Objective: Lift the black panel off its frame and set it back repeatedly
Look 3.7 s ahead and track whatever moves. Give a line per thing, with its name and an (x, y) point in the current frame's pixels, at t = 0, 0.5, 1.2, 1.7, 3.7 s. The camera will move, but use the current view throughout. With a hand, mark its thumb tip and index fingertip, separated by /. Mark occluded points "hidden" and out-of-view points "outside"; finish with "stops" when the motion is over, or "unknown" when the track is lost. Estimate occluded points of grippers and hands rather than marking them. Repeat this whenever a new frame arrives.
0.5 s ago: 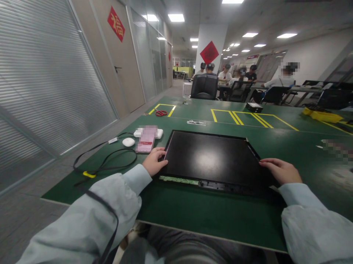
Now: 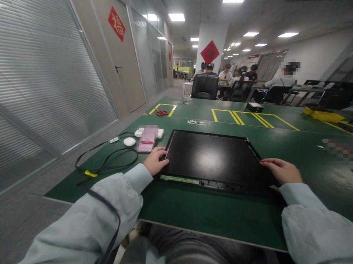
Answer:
black flat panel: (212, 157) (213, 157) (209, 156) (208, 155) (210, 150)
left hand: (169, 161)/(168, 155) (167, 162)/(170, 150) (167, 157)/(170, 146) (166, 150)/(164, 143) (171, 158)/(175, 140)
right hand: (263, 162)/(263, 163) (266, 162)/(263, 161) (258, 165)/(256, 162) (257, 165)/(255, 162) (258, 161)/(258, 159)

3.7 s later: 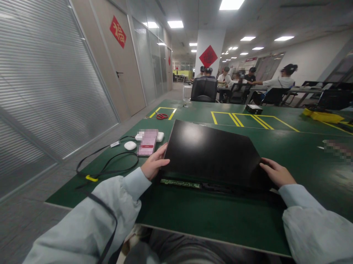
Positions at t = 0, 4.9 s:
black flat panel: (211, 153) (278, 145)
left hand: (171, 161)/(176, 143) (178, 174)/(180, 163)
right hand: (259, 163)/(259, 161) (295, 162)/(304, 158)

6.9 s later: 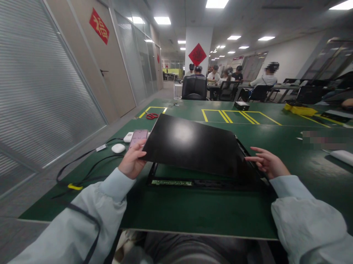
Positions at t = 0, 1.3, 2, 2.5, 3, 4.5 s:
black flat panel: (196, 147) (203, 154) stops
left hand: (147, 153)/(148, 141) (159, 164)/(156, 152) (160, 165)/(156, 153) (160, 165)/(158, 152) (160, 166)/(159, 151) (163, 163)/(158, 151)

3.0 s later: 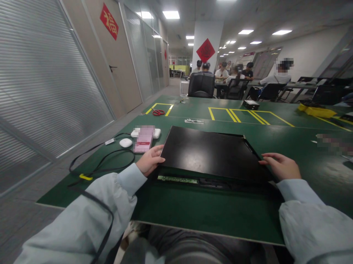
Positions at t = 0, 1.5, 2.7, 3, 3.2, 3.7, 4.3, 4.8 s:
left hand: (166, 162)/(166, 147) (169, 159)/(165, 147) (168, 162)/(163, 153) (168, 165)/(164, 155) (168, 166)/(164, 156) (168, 165)/(164, 156) (168, 165)/(164, 156) (166, 163)/(165, 149)

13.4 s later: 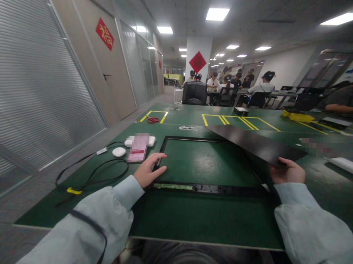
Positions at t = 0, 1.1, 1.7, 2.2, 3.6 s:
black flat panel: (256, 143) (212, 155) (198, 153) (199, 154) (203, 159)
left hand: (166, 167)/(166, 158) (157, 159)/(161, 147) (152, 158)/(156, 145) (156, 161)/(157, 150) (162, 166)/(163, 155)
right hand: (275, 160)/(281, 153) (261, 163)/(256, 153) (256, 162)/(254, 154) (257, 161)/(255, 156) (258, 159)/(254, 158)

